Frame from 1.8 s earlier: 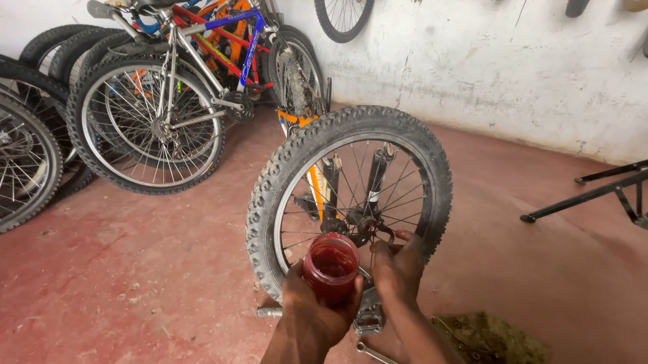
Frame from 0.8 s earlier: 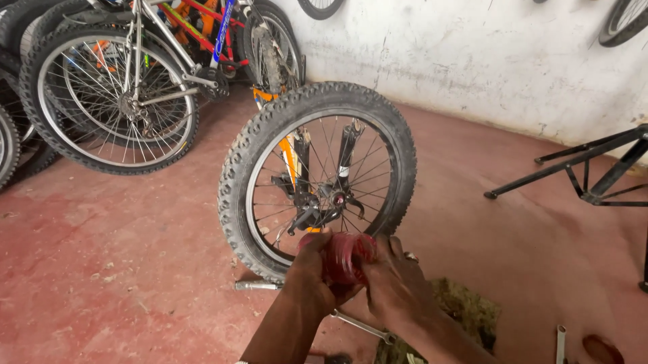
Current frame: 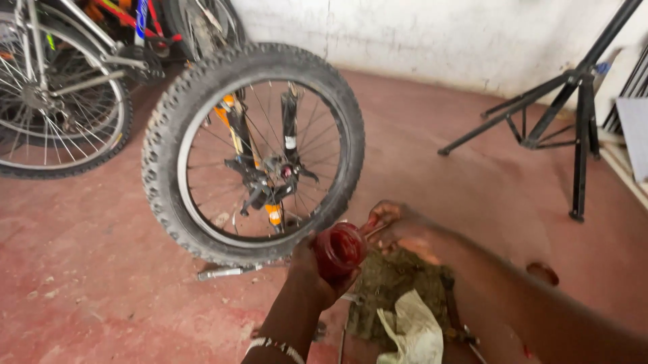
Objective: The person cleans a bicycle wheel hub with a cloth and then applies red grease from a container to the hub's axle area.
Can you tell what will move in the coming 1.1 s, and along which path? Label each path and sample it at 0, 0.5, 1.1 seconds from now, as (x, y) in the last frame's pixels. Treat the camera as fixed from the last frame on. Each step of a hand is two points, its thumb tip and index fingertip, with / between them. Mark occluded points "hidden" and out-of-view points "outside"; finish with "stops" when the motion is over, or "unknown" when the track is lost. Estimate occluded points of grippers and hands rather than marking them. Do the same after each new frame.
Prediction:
jar of red grease: (339, 251) (353, 270) (350, 274)
left hand: (311, 233)/(333, 238) (336, 255)/(351, 264) (334, 258)/(345, 267)
right hand: (380, 241)/(370, 226) (406, 280)/(396, 274) (394, 293)/(380, 280)

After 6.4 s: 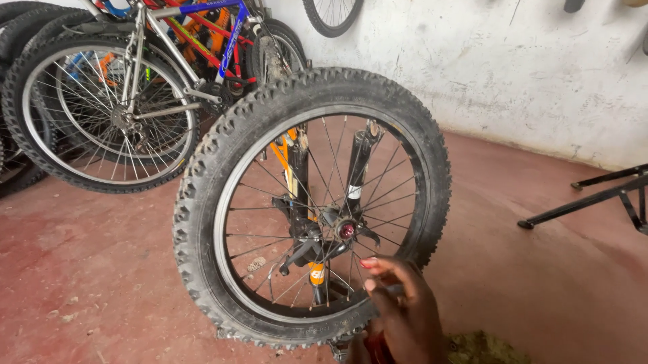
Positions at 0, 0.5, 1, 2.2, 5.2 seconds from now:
jar of red grease: hidden (401, 355) outside outside hidden
right hand: (371, 292)/(367, 269) outside/(425, 354) outside outside (378, 229)/(380, 229)

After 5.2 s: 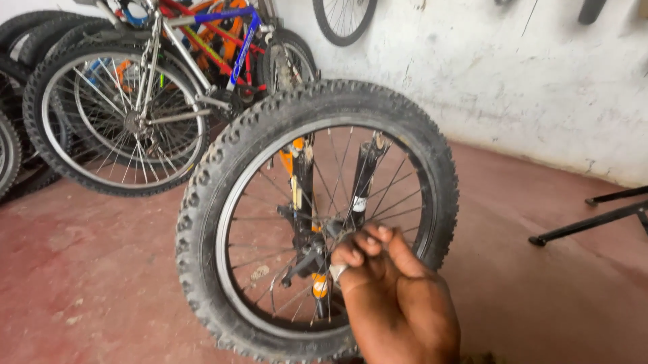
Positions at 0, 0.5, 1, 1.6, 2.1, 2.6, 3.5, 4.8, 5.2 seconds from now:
jar of red grease: hidden hidden hidden outside outside outside outside (303, 347) (277, 340)
right hand: (393, 238)/(396, 238) (393, 258)/(373, 243) (441, 284)/(404, 267) outside outside outside outside (353, 265)/(356, 227) (351, 274)/(353, 232)

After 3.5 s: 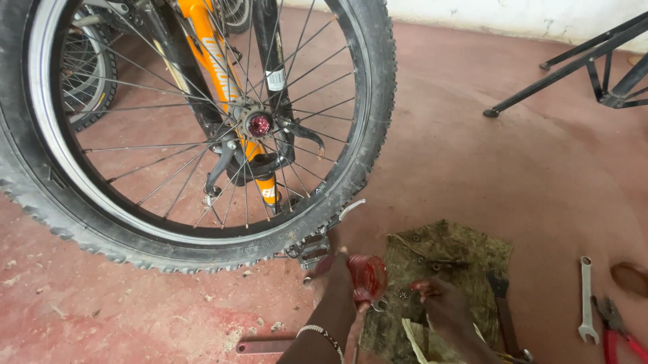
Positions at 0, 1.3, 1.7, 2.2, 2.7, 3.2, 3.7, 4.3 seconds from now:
jar of red grease: (364, 278) (188, 253) (50, 247) (59, 232) (53, 220) (68, 219) (53, 214) (49, 205)
left hand: (341, 248)/(356, 264) (95, 242)/(146, 232) outside/(45, 194) outside/(59, 195) outside/(43, 181) outside/(54, 191) outside/(31, 173) outside/(42, 178)
right hand: (427, 302)/(412, 291) (186, 120)/(200, 67) (210, 143)/(211, 85) (180, 96)/(195, 80) (177, 95)/(189, 77) (187, 98)/(248, 65) (217, 102)/(261, 70) (163, 110)/(193, 55)

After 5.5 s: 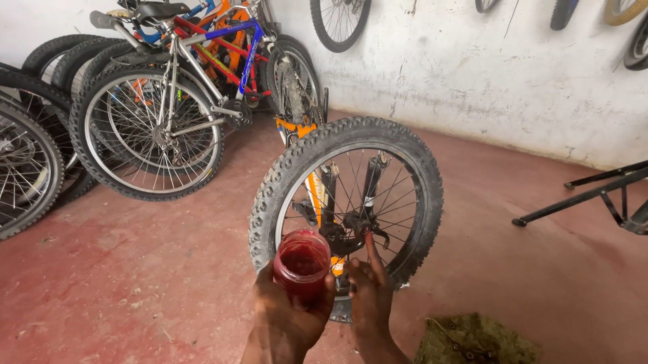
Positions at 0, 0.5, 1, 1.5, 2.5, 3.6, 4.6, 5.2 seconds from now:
jar of red grease: (303, 266) (298, 268) (294, 265) (301, 265) (385, 344) outside stops
bicycle wheel with knobby tire: (346, 217) (346, 217) (346, 217) (346, 217) (346, 217) (346, 217) (380, 237) (429, 325)
left hand: (277, 261)/(301, 258) (270, 265)/(298, 260) (266, 263)/(294, 258) (273, 259)/(298, 255) (364, 312)/(389, 337) (253, 260)/(279, 256) (240, 269)/(278, 275) (285, 254)/(291, 258)
right hand: (349, 265)/(365, 237) (329, 267)/(368, 238) (343, 267)/(378, 238) (350, 280)/(372, 238) (422, 305)/(412, 328) (473, 235)/(462, 245) (527, 215)/(491, 250) (570, 246)/(553, 262)

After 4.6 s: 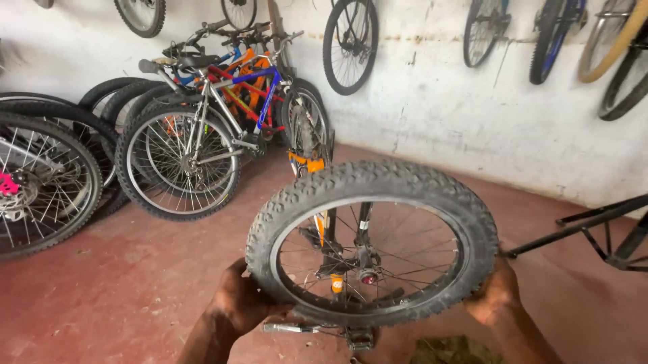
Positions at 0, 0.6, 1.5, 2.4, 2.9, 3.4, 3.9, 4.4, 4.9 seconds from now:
jar of red grease: outside outside outside outside outside outside outside outside (310, 303)
bicycle wheel with knobby tire: (372, 246) (403, 316) (378, 254) (357, 247) stops
left hand: (250, 255)/(280, 265) (283, 235)/(289, 243) (297, 198)/(296, 193) (251, 239)/(262, 253) unknown
right hand: (495, 230)/(468, 261) (516, 251)/(512, 270) (485, 215)/(471, 228) (463, 222)/(468, 222) (452, 303)/(445, 313) outside outside outside (381, 287)/(382, 264)

